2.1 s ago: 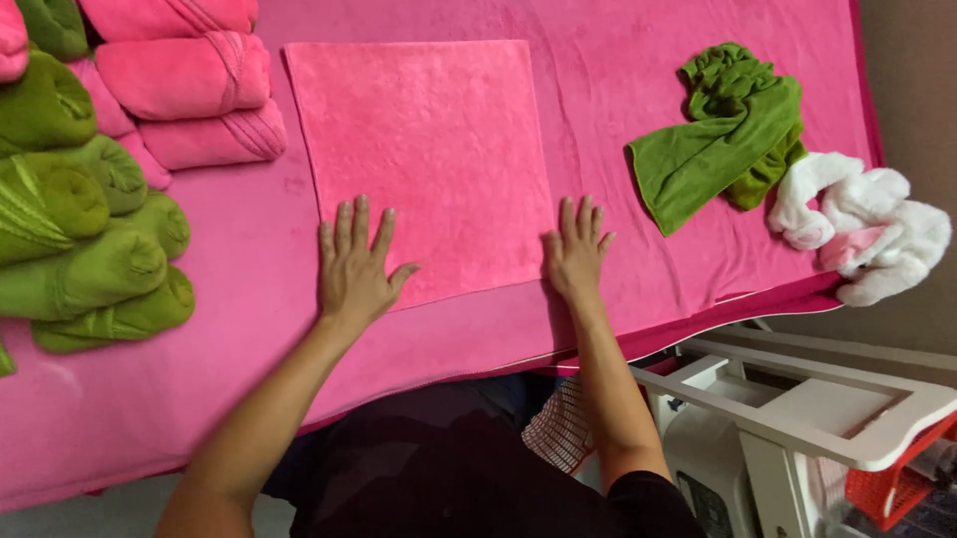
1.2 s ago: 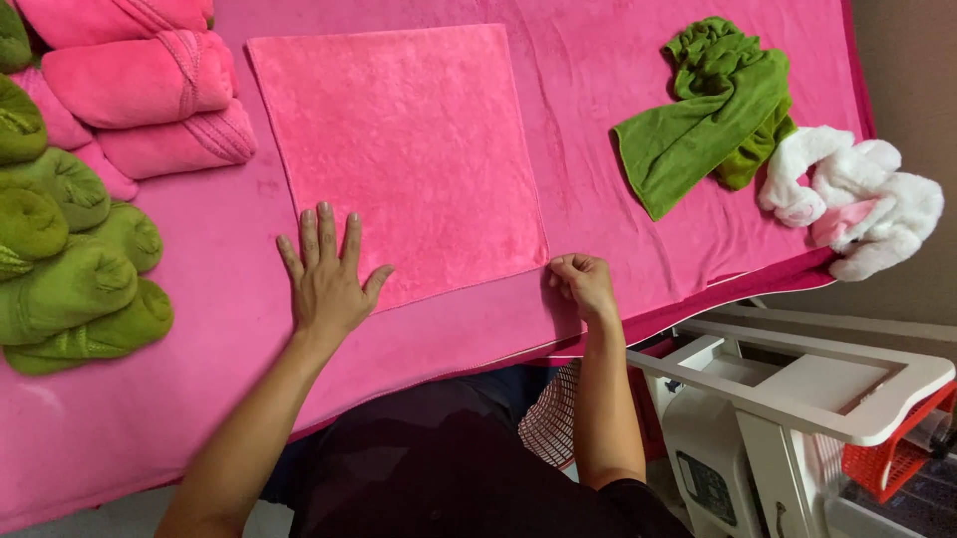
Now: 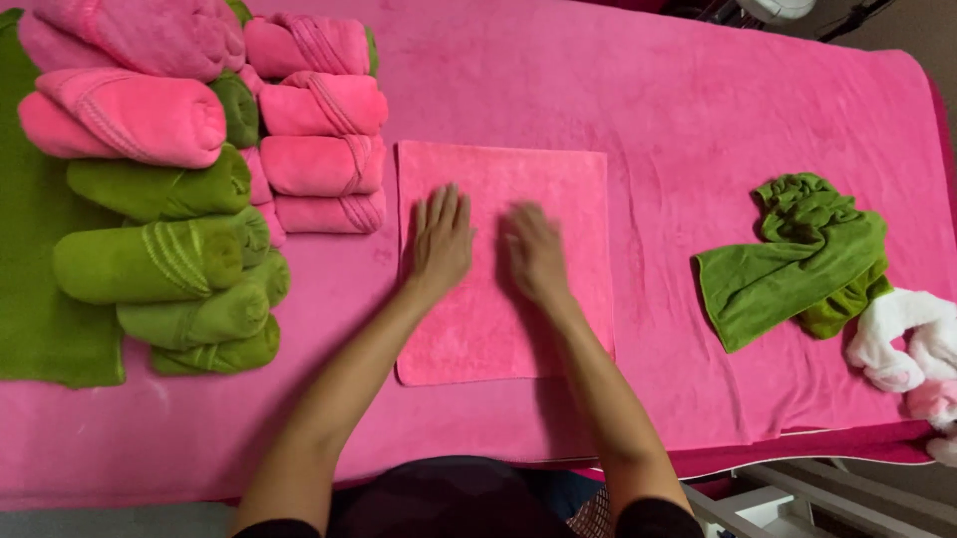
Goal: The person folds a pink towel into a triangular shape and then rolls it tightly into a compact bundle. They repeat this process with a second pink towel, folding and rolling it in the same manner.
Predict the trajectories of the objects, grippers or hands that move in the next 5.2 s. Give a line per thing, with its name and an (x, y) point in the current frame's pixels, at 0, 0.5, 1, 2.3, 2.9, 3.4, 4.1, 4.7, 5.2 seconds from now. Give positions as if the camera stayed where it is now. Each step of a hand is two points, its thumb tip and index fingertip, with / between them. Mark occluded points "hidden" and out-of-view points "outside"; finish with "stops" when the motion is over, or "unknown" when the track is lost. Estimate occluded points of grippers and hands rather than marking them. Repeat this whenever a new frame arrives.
pink square towel: (502, 263) (502, 263) (502, 263) (500, 271) (501, 266) (517, 250) (543, 219) stops
left hand: (471, 232)/(462, 198) (469, 203)/(451, 153) (479, 201)/(439, 152) (405, 358)/(413, 353) (414, 357)/(416, 352) (431, 246)/(442, 226) (436, 154)/(425, 150) (437, 156)/(442, 142) (483, 207)/(487, 176)
right hand: (508, 235)/(505, 210) (535, 171)/(554, 137) (562, 280)/(600, 254) (425, 373)/(424, 346) (427, 373)/(432, 358) (558, 257)/(558, 253) (605, 160)/(605, 164) (608, 168)/(619, 164) (603, 344)/(602, 330)

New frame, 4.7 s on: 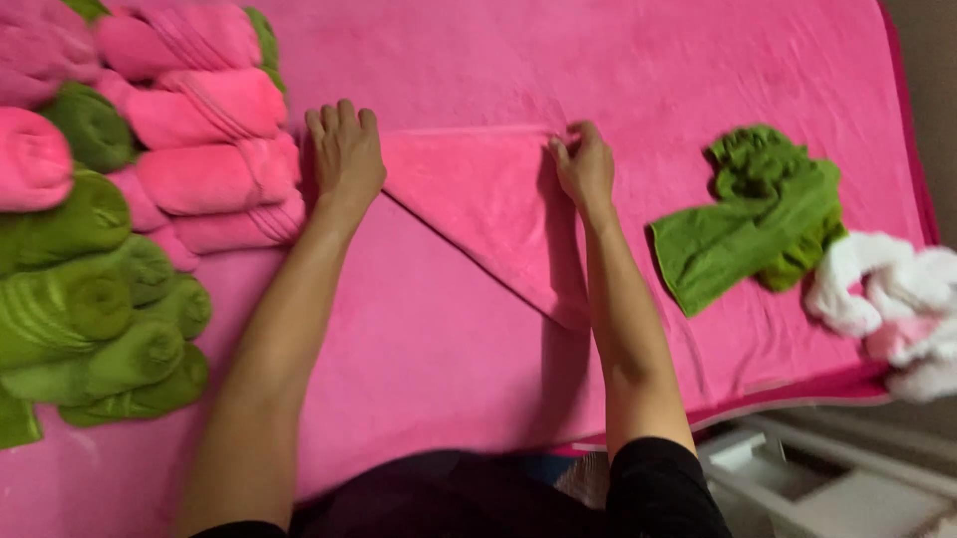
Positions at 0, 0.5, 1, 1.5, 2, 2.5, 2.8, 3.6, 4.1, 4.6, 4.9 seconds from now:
left hand: (363, 147)/(366, 130) (421, 200)/(422, 163) (460, 202)/(450, 165) (429, 187)/(405, 134) (407, 183)/(392, 147) (412, 189)/(384, 140) (416, 196)/(383, 141) (420, 196)/(387, 144) (419, 197)/(382, 144) (421, 200)/(387, 140) (493, 205)/(492, 191)
right hand: (555, 139)/(567, 133) (565, 329)/(561, 316) (523, 292)/(519, 277) (484, 299)/(507, 249) (501, 239)/(499, 203) (513, 152)/(530, 112) (491, 223)/(521, 178) (565, 281)/(591, 250) (502, 161)/(511, 120) (532, 153)/(532, 127) (529, 152)/(535, 132)

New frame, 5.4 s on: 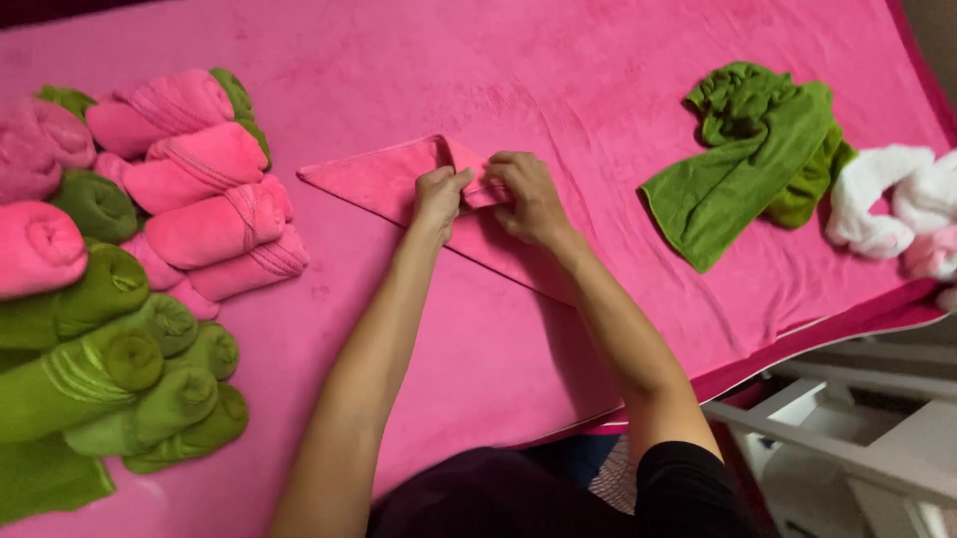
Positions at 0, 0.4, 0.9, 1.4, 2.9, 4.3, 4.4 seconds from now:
pink square towel: (456, 206) (468, 209) (476, 203) (458, 206) (473, 206) stops
left hand: (475, 167)/(461, 169) (465, 205)/(446, 195) (458, 211)/(442, 207) (465, 220)/(448, 214) (469, 205)/(463, 158) (483, 209)/(484, 170) (484, 202)/(484, 167)
right hand: (501, 205)/(485, 173) (536, 207)/(520, 198) (564, 214)/(561, 197) (490, 226)/(489, 194) (464, 222)/(481, 177) (584, 261)/(600, 226) (590, 248)/(604, 219)

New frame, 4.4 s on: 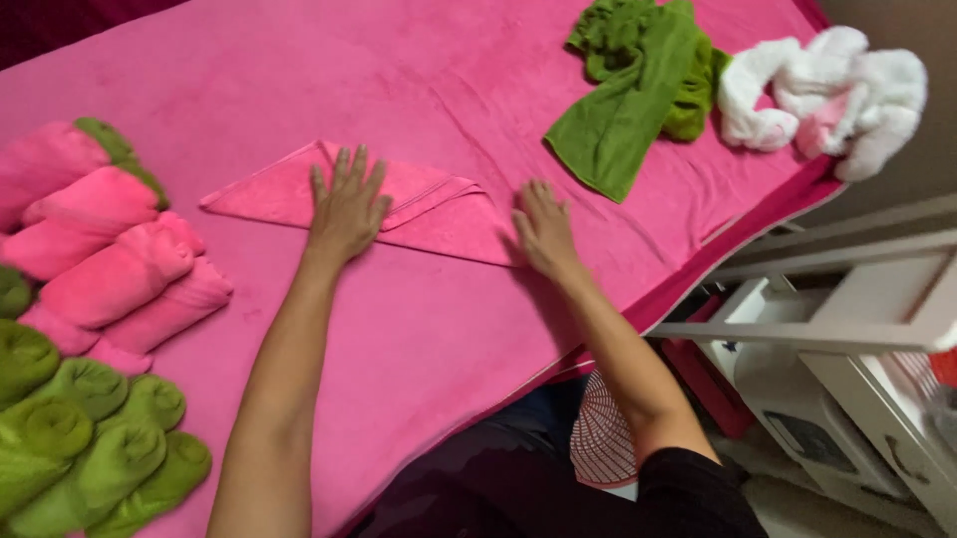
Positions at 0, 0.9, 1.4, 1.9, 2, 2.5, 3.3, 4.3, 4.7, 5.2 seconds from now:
pink square towel: (396, 202) (396, 202) (396, 202) (390, 199) (393, 201) (407, 236) (364, 261) (358, 257) (359, 261) (365, 261)
left hand: (391, 195)/(383, 161) (394, 202)/(378, 161) (367, 210)/(341, 157) (413, 263)/(391, 199) (410, 265)/(390, 202) (372, 285)/(390, 244) (362, 280)/(333, 272) (247, 136)/(222, 141) (344, 168)/(336, 163) (352, 158)/(349, 149)
right hand: (508, 214)/(515, 183) (390, 223)/(401, 175) (390, 223)/(396, 177) (481, 251)/(496, 248) (482, 242)/(490, 247) (523, 243)/(507, 220) (344, 259)/(333, 230) (319, 272)/(317, 224) (322, 271)/(318, 221) (327, 268)/(323, 221)

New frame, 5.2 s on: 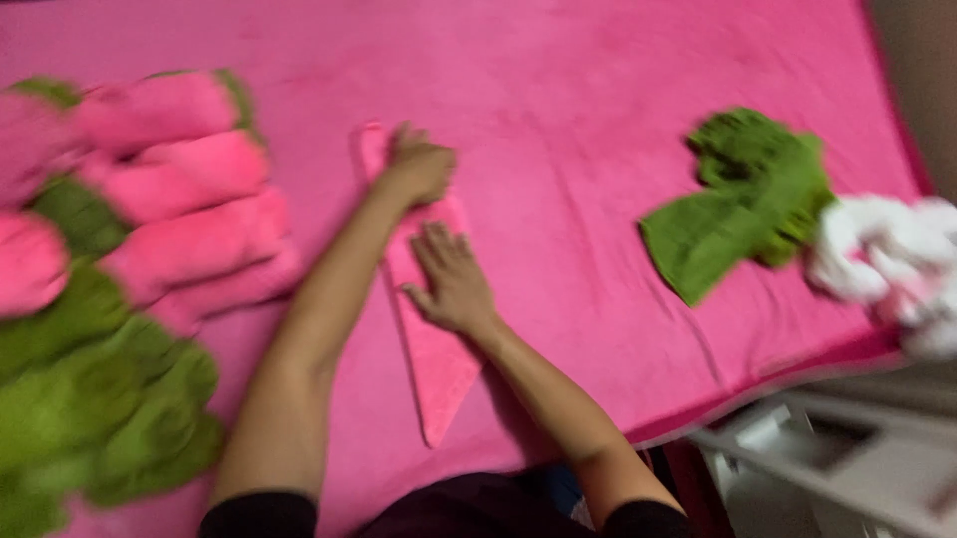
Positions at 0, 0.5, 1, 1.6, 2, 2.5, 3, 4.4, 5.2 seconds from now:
pink square towel: (425, 276) (432, 272) (432, 272) (432, 272) (432, 272) (432, 272) (432, 272) (429, 253) (430, 243)
left hand: (450, 177)/(448, 166) (442, 197)/(439, 183) (407, 181)/(398, 145) (402, 173)/(389, 132) (485, 359)/(471, 307) (414, 406)/(442, 382) (428, 411)/(459, 391) (420, 336)/(418, 305) (418, 344)/(420, 312)
right hand: (402, 285)/(412, 237) (412, 285)/(422, 235) (411, 250)/(418, 210) (401, 222)/(412, 177) (472, 272)/(476, 241) (510, 321)/(514, 298) (505, 354)/(484, 347) (468, 349)/(485, 348) (438, 362)/(429, 338)

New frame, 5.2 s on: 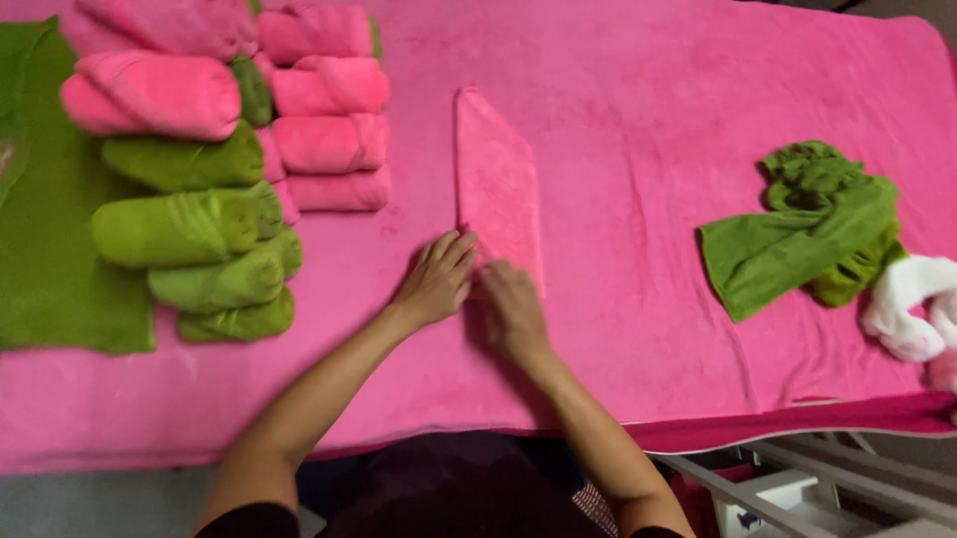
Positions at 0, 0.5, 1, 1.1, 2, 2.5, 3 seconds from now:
left hand: (471, 283)/(479, 254) (470, 282)/(483, 247) (478, 247)/(494, 230) (486, 227)/(502, 207) (504, 175)/(507, 133) (502, 274)/(502, 226) (486, 327)/(491, 273)
right hand: (485, 300)/(485, 273) (475, 290)/(485, 258) (474, 276)/(490, 240) (472, 275)/(482, 238) (462, 277)/(475, 237) (497, 275)/(518, 238) (508, 314)/(513, 279)

